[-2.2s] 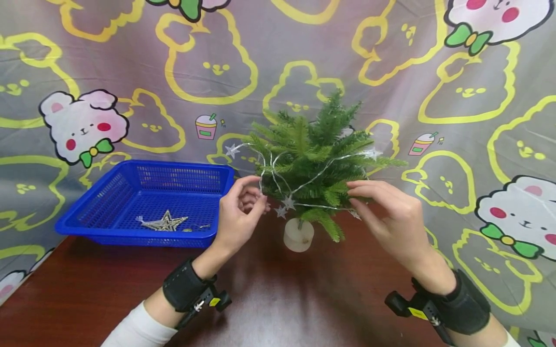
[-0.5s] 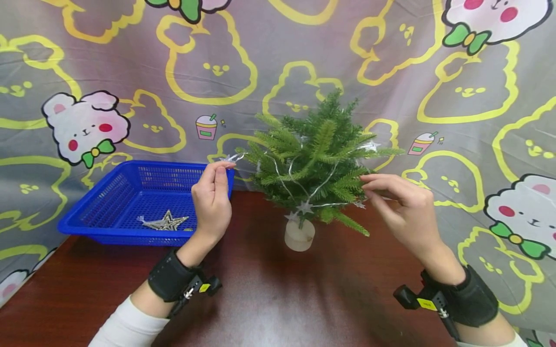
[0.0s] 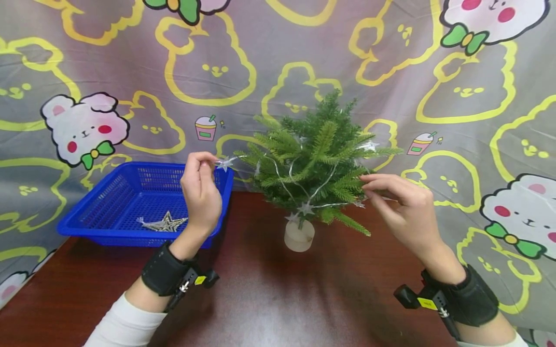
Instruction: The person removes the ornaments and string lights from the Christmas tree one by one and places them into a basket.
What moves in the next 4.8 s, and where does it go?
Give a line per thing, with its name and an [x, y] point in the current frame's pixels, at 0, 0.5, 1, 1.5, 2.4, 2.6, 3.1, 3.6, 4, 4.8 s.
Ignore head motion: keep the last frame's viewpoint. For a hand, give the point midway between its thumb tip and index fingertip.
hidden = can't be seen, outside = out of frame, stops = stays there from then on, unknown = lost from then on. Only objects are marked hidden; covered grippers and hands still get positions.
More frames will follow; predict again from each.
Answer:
star string lights: [297, 185] [299, 186] [301, 184] [304, 183] [304, 182] [304, 183] [308, 179] stops
left hand: [210, 159] [222, 159] [222, 146] [231, 145] [231, 162] [231, 162] [233, 161] [234, 161] [235, 160] [235, 156]
right hand: [364, 189] [366, 190] [368, 188] [371, 187] [371, 186] [371, 184] [373, 183] [375, 184] [380, 185] [358, 222]

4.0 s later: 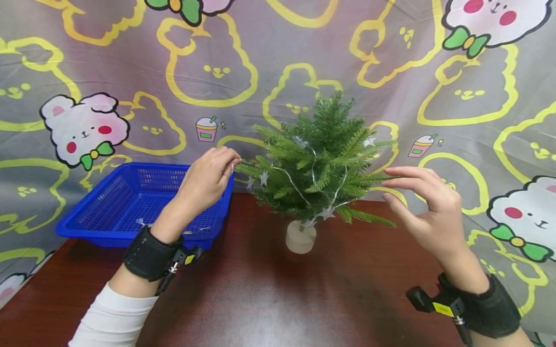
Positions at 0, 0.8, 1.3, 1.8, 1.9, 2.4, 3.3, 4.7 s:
left hand: [237, 162] [237, 158] [237, 157] [230, 160] [230, 163] [236, 161] [250, 177] [244, 185]
right hand: [384, 188] [362, 225] [367, 221] [375, 215] [375, 211] [380, 207] [381, 198] [361, 222]

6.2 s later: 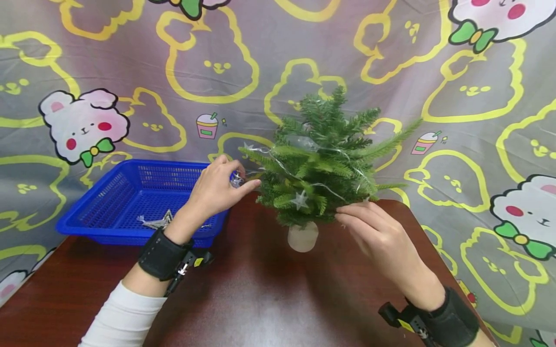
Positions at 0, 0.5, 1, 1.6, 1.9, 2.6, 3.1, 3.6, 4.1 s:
left hand: [251, 181] [242, 180] [243, 182] [239, 181] [241, 174] [244, 171] [251, 184] [246, 181] [251, 177]
right hand: [338, 221] [342, 219] [353, 215] [360, 210] [361, 209] [363, 206] [368, 203] [369, 202] [369, 213]

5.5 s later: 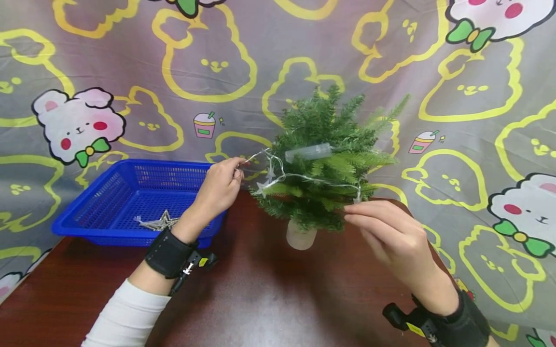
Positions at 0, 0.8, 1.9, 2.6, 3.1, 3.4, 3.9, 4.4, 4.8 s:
left hand: [242, 165] [253, 168] [252, 168] [247, 166] [253, 165] [255, 164] [256, 160] [254, 161] [251, 164]
right hand: [350, 221] [366, 216] [381, 206] [385, 197] [385, 198] [372, 213] [332, 225] [332, 224] [343, 223]

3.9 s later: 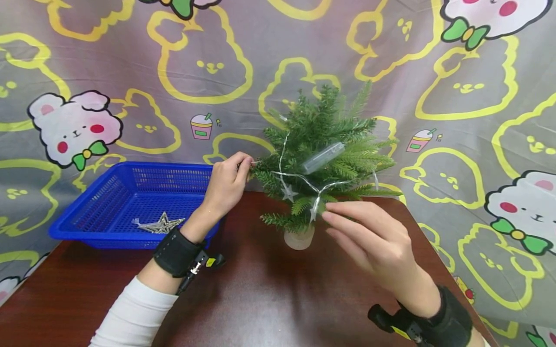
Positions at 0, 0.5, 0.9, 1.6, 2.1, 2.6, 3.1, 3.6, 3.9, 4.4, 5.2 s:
left hand: [252, 161] [250, 162] [247, 165] [254, 163] [250, 156] [241, 152] [241, 153] [250, 163] [248, 162] [244, 160] [244, 163]
right hand: [327, 225] [327, 224] [338, 222] [357, 216] [366, 214] [373, 208] [383, 204] [389, 199] [391, 197] [389, 200] [350, 219]

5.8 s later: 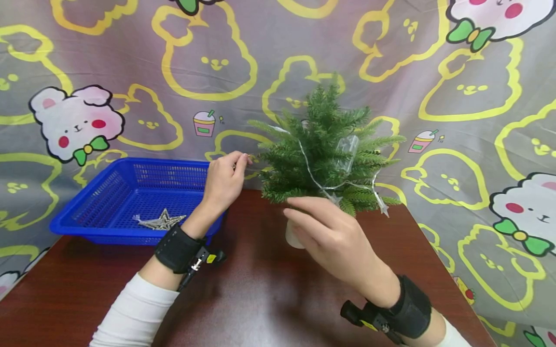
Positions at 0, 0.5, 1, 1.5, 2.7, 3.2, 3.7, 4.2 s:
star string lights: [313, 179] [313, 179] [312, 178] [317, 169] [316, 152] stops
left hand: [247, 159] [243, 154] [251, 161] [240, 160] [245, 158] [256, 181] [249, 178] [249, 168]
right hand: [287, 219] [279, 211] [284, 213] [299, 214] [327, 219] [337, 219] [343, 219] [348, 218]

